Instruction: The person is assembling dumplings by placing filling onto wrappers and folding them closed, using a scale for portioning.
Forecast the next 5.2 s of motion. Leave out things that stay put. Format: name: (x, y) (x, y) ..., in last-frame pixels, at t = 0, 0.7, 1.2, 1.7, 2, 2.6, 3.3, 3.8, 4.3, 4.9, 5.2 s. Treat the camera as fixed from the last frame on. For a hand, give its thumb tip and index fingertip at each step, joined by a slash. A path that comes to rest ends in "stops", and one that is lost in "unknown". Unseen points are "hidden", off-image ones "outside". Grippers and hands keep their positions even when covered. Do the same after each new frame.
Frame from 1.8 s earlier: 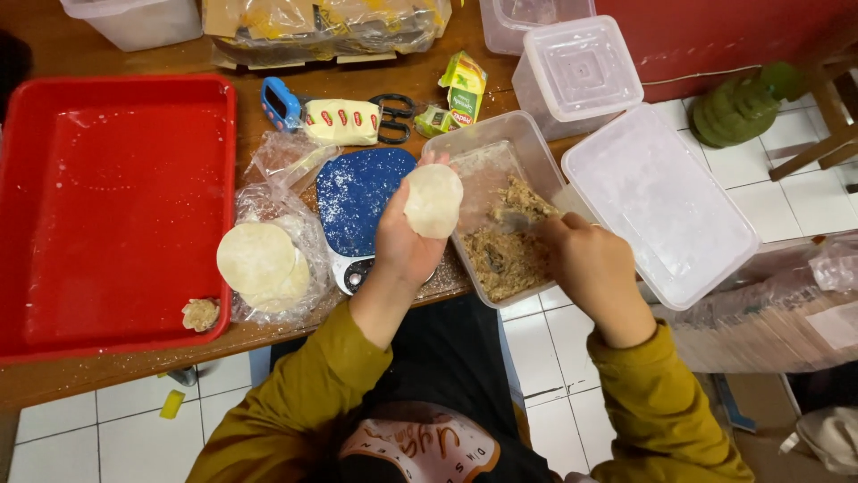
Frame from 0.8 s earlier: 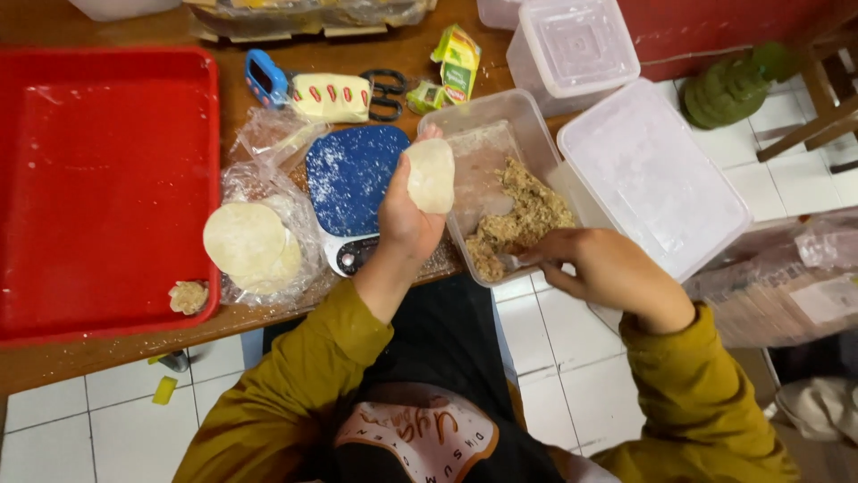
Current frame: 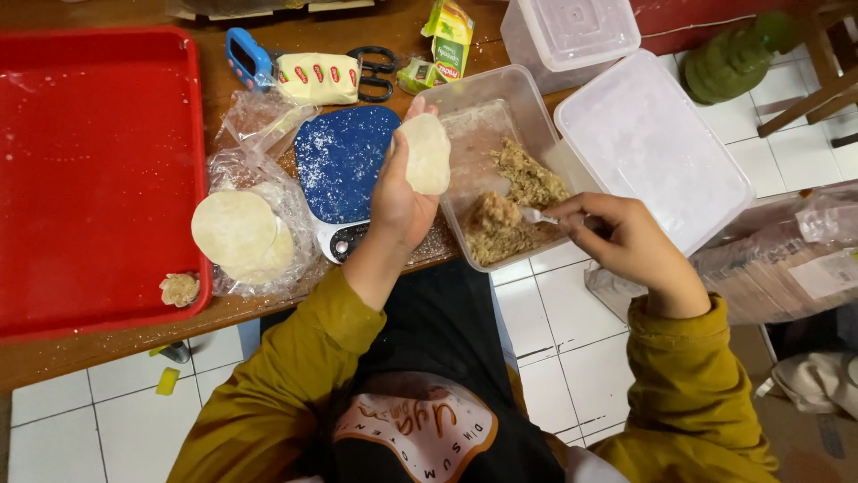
metal fork: (550, 219) (557, 169) (485, 202) (509, 204) (535, 186) (516, 185) (539, 193) (573, 198) (544, 193) (482, 196) (448, 173)
round dumpling wrapper: (425, 154) (460, 169) (445, 171) (438, 166) (454, 165) (467, 186) (473, 184) (476, 182) (479, 174) (377, 150) (364, 168)
left hand: (396, 133)/(417, 100) (431, 140)/(469, 127) (411, 138)/(452, 122) (399, 138)/(438, 127) (431, 144)/(466, 140) (437, 163)/(471, 160) (443, 159)/(480, 156) (447, 162)/(480, 154) (445, 147)/(486, 137) (346, 122)/(341, 106) (301, 152)/(296, 130)
right hand: (560, 226)/(546, 219) (594, 187)/(576, 183) (512, 222)/(501, 216) (536, 223)/(527, 208) (551, 211)/(534, 183) (546, 213)/(529, 211) (567, 222)/(561, 216) (606, 224)/(595, 203) (568, 216)/(561, 201) (505, 209)/(498, 194) (467, 187)/(456, 170)

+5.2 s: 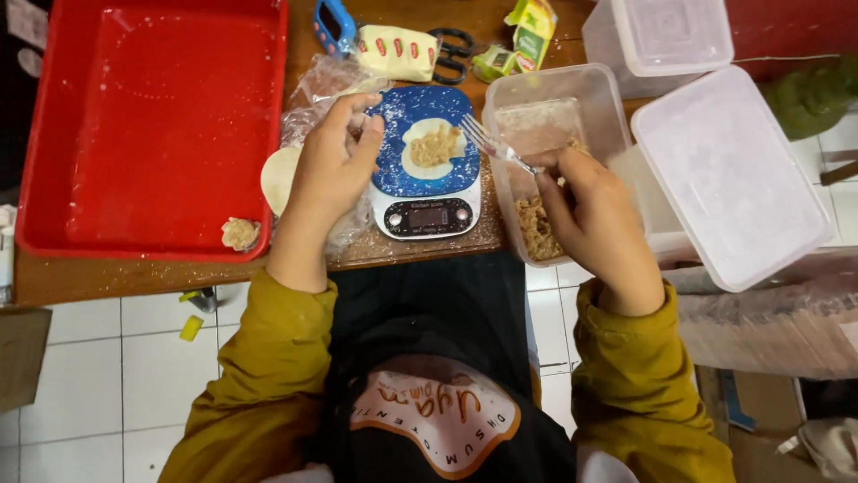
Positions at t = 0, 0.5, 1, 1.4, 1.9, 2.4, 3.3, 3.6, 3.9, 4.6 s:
metal fork: (520, 162) (515, 159) (568, 170) (563, 173) (608, 210) (643, 235) stops
round dumpling wrapper: (430, 148) (430, 148) (429, 119) (492, 147) (522, 158) (568, 153) (291, 207) (309, 235) (357, 233) (449, 208)
left hand: (376, 122)/(373, 100) (405, 142)/(389, 138) (387, 93)/(432, 89) (457, 127)/(491, 122) (491, 128)/(528, 126) (530, 144)/(533, 83) (349, 225)/(302, 138) (370, 266)/(324, 155) (414, 269)/(390, 160) (502, 260)/(511, 172)
right hand: (536, 180)/(528, 161) (537, 177)/(527, 163) (578, 186)/(577, 175) (586, 205)/(577, 190) (637, 234)/(627, 233) (613, 138)/(579, 135) (341, 209)/(346, 200) (351, 242)/(351, 228) (395, 248)/(397, 239) (486, 229)/(484, 210)

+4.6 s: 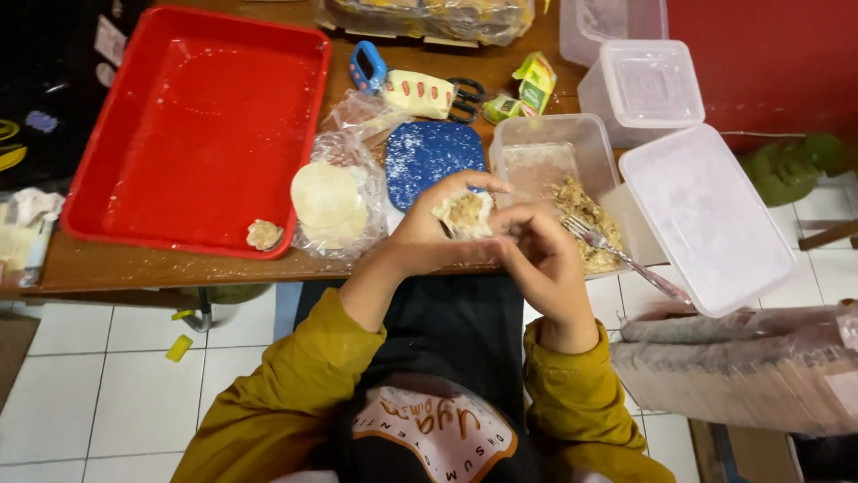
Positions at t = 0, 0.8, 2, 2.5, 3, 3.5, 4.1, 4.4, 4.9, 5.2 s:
metal fork: (627, 260) (627, 260) (605, 239) (657, 229) (608, 244) (589, 227) (555, 219) (500, 208) (292, 206) (242, 211)
round dumpling wrapper: (464, 213) (542, 211) (527, 206) (526, 202) (521, 198) (522, 213) (492, 208) (415, 207) (224, 204) (227, 224)
left hand: (508, 258)/(518, 185) (582, 248)/(597, 190) (564, 230)/(554, 213) (564, 231)/(543, 220) (561, 225)/(542, 214) (561, 244)/(543, 226) (525, 237)/(508, 216) (457, 224)/(434, 214) (242, 224)/(229, 199) (240, 242)/(242, 226)
right hand: (494, 236)/(492, 220) (561, 233)/(561, 226) (641, 263)/(627, 261) (699, 254)/(678, 237) (645, 252)/(617, 244) (618, 245)/(602, 231) (584, 236)/(568, 221) (531, 222)/(518, 212) (320, 211)/(305, 205) (266, 215)/(251, 207)

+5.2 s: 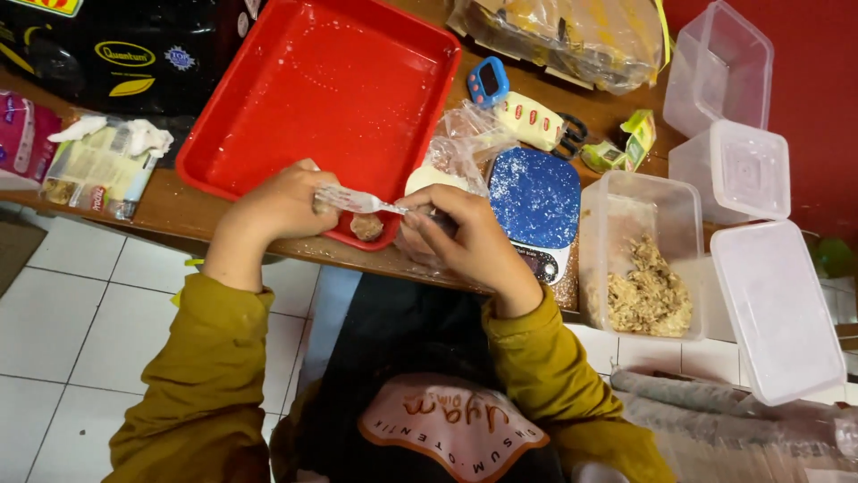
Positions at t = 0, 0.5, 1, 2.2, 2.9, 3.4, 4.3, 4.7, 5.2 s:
metal fork: (386, 207) (487, 179) (404, 183) (508, 167) (611, 232) (679, 276) (674, 290) (658, 257) (721, 278)
round dumpling wrapper: (323, 201) (340, 217) (348, 212) stops
round dumpling wrapper: (434, 181) (434, 181) (432, 185) (451, 206) (519, 219) (600, 226) (594, 229) (604, 222) (619, 213)
left hand: (335, 223)/(336, 206) (343, 205)/(347, 176) (371, 217)/(374, 193) (432, 206)/(434, 148) (515, 194)/(534, 178) (603, 194)/(614, 189) (593, 198)/(609, 198) (605, 192)/(619, 189) (617, 185)/(630, 185)
right hand: (408, 216)/(396, 205) (479, 199)/(480, 183) (406, 218)/(417, 198) (488, 193)/(481, 179) (625, 262)/(626, 203) (702, 304)/(693, 301) (696, 326)/(685, 313) (665, 292)/(665, 282) (734, 302)/(723, 291)

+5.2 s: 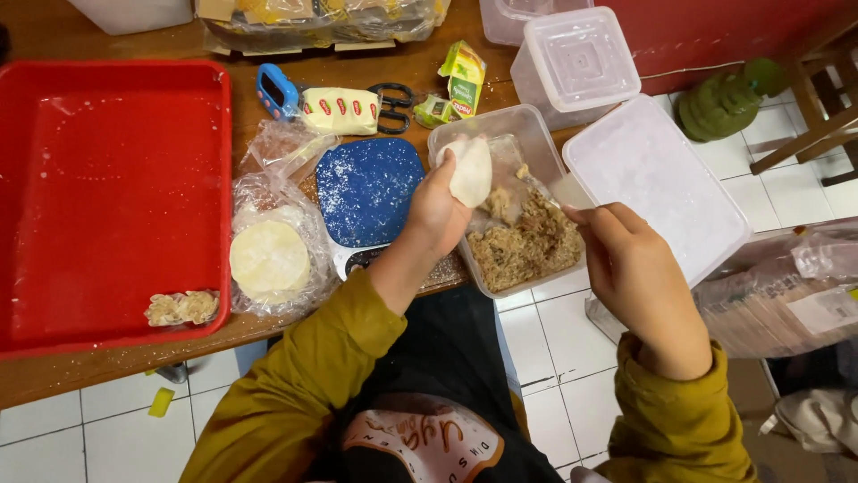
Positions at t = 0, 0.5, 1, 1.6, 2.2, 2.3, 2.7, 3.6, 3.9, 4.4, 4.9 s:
metal fork: (563, 209) (536, 202) (539, 205) (509, 245) (553, 203) (543, 198) (496, 214) (464, 225) (446, 229) (528, 266) (553, 243)
round dumpling wrapper: (468, 172) (436, 166) (434, 167) (435, 168) (479, 190) (484, 190) (465, 195) (410, 184) (396, 181) (396, 193) (388, 204)
left hand: (447, 148)/(469, 137) (409, 151)/(430, 127) (408, 151)/(433, 127) (412, 151)/(438, 127) (460, 165)/(493, 157) (459, 162)/(497, 160) (436, 159)/(480, 159) (367, 177)/(402, 151) (353, 171)/(386, 149) (379, 174)/(366, 141) (331, 173)/(344, 130)
right hand: (584, 229)/(569, 222) (556, 226)/(547, 209) (564, 233)/(559, 221) (527, 263)/(512, 250) (597, 231)/(572, 217) (588, 224)/(562, 216) (528, 234)/(511, 236) (495, 245)/(479, 238) (483, 251)/(463, 239) (565, 272)/(549, 279) (577, 253)/(554, 238)

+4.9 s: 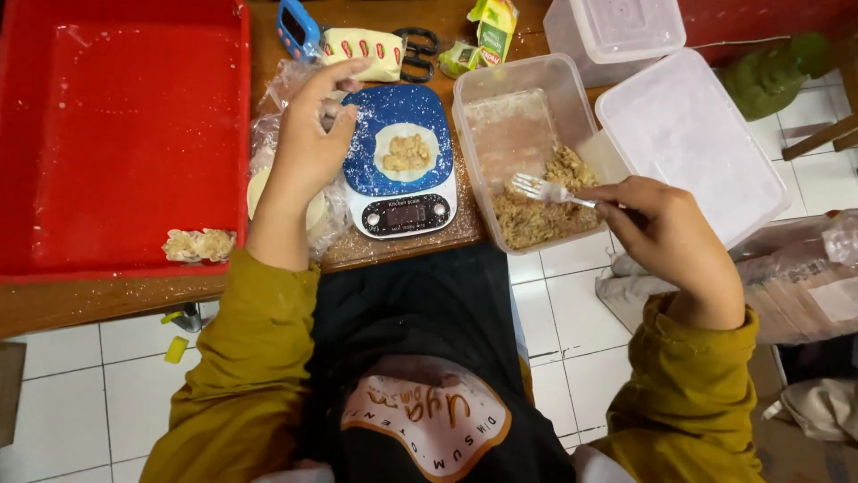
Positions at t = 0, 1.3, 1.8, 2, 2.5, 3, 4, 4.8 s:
metal fork: (576, 200) (473, 155) (537, 171) (565, 190) (565, 211) (622, 221) stops
round dumpling wrapper: (406, 152) (406, 152) (406, 152) (406, 152) (409, 120) (500, 137) (484, 161) (496, 171)
left hand: (350, 111)/(366, 63) (372, 134)/(365, 133) (385, 135)/(377, 118) (382, 137)/(381, 113) (400, 105)/(401, 109) (452, 134)/(445, 47) (536, 190)/(524, 100) (552, 201)/(553, 128)
right hand: (602, 209)/(579, 192) (514, 177)/(495, 170) (565, 186)/(556, 172) (588, 197)/(579, 189) (569, 189)/(564, 161) (531, 120)/(493, 111) (510, 174)/(507, 157) (535, 194)/(534, 173)

